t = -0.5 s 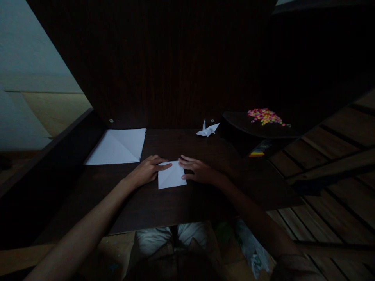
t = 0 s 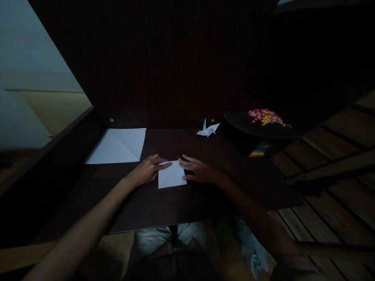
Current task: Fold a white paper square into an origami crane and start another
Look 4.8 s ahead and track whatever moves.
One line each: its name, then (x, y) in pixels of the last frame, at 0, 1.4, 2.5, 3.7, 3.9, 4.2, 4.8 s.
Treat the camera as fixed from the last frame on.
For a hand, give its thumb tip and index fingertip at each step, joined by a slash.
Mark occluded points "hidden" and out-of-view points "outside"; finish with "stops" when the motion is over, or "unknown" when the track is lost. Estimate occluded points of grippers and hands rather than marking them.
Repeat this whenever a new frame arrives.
left hand: (159, 168)/(175, 164) (159, 168)/(173, 165) (179, 177)/(177, 165) (163, 175)/(165, 163) (162, 175)/(164, 164) (173, 177)/(176, 165) (170, 171)/(172, 161)

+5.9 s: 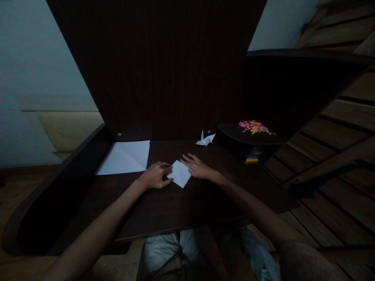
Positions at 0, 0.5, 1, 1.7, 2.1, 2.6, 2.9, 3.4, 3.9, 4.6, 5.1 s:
white origami paper square: (179, 174) (180, 174) (182, 174) (179, 170) (176, 166) (176, 165) (175, 167) (174, 165) (175, 165) (173, 161) (175, 166)
left hand: (172, 180)/(172, 174) (176, 184)/(176, 171) (178, 180)/(178, 171) (169, 164)/(169, 159) (175, 168)/(169, 156) (166, 163)/(163, 159) (165, 165)/(162, 161) (166, 165)/(164, 160) (167, 166)/(165, 162) (165, 164)/(162, 165) (167, 172)/(165, 174)
right hand: (188, 169)/(179, 160) (190, 168)/(185, 167) (191, 174)/(186, 167) (183, 174)/(181, 167) (172, 176)/(177, 174) (189, 160)/(188, 161) (187, 163)/(187, 160) (186, 164)/(185, 158) (185, 163)/(185, 157) (186, 163)/(186, 159) (189, 164)/(189, 161)

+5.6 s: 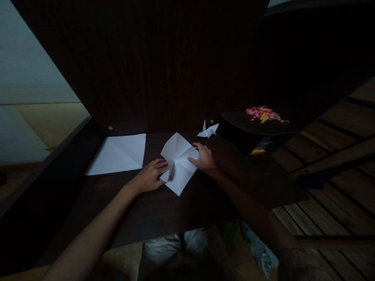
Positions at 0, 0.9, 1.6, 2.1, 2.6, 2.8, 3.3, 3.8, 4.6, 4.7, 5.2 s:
white origami paper square: (178, 162) (182, 169) (183, 169) (177, 165) stops
left hand: (167, 178)/(172, 174) (176, 189)/(174, 175) (177, 188)/(175, 168) (171, 178)/(169, 169) (170, 179)/(166, 166) (171, 179)/(165, 167) (170, 180)/(164, 165) (171, 186)/(170, 155) (159, 172)/(160, 152) (159, 167)/(159, 151) (156, 167)/(152, 167)
right hand: (190, 158)/(192, 146) (182, 177)/(183, 177) (181, 186)/(188, 184) (189, 171)/(190, 170) (185, 172)/(180, 165) (184, 172)/(178, 167) (186, 173)/(175, 169) (185, 177)/(175, 175) (177, 190)/(172, 174) (176, 185)/(170, 174) (177, 175)/(168, 173)

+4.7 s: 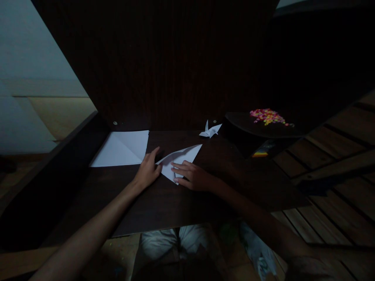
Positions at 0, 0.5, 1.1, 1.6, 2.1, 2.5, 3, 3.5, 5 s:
left hand: (160, 164)/(160, 147) (157, 162)/(153, 162) (172, 177)/(174, 174) (173, 175)/(176, 171) (173, 173)/(176, 167) (171, 173)/(177, 166) (175, 172)/(178, 162) (173, 176)/(175, 166) (174, 172)/(177, 167)
right hand: (176, 181)/(171, 171) (177, 172)/(168, 169) (180, 166)/(170, 161) (177, 163)/(172, 164) (176, 163)/(172, 163) (177, 163)/(173, 164) (176, 163)/(172, 158) (177, 163)/(172, 162) (178, 170)/(174, 171)

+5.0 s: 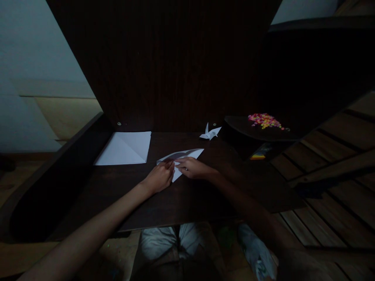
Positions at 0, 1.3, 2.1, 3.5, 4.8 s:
white origami paper square: (177, 163) (175, 161) (171, 163) stops
left hand: (175, 171)/(177, 167) (172, 167)/(173, 159) (168, 162)/(165, 155) (165, 164)/(159, 168) (165, 163)/(159, 165)
right hand: (178, 169)/(175, 171) (188, 162)/(186, 152) (178, 181)/(173, 167) (179, 168)/(173, 157) (176, 172)/(173, 162)

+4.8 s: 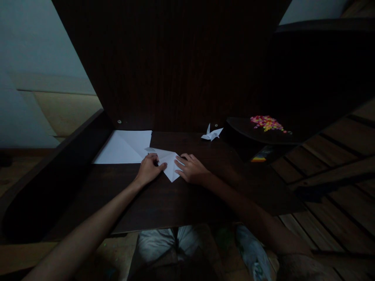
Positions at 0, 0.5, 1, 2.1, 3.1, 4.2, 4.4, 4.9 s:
white origami paper square: (169, 163) (170, 163) (169, 162) (176, 165) stops
left hand: (166, 163)/(159, 166) (169, 166)/(162, 165) (173, 172)/(172, 163) (176, 177)/(181, 163) (176, 168)/(178, 162) (176, 173)/(181, 165) (175, 175)/(181, 166) (174, 182)/(179, 168)
right hand: (176, 172)/(174, 163) (176, 173)/(174, 159) (175, 173)/(175, 161) (181, 176)/(176, 164) (180, 167)/(177, 155) stops

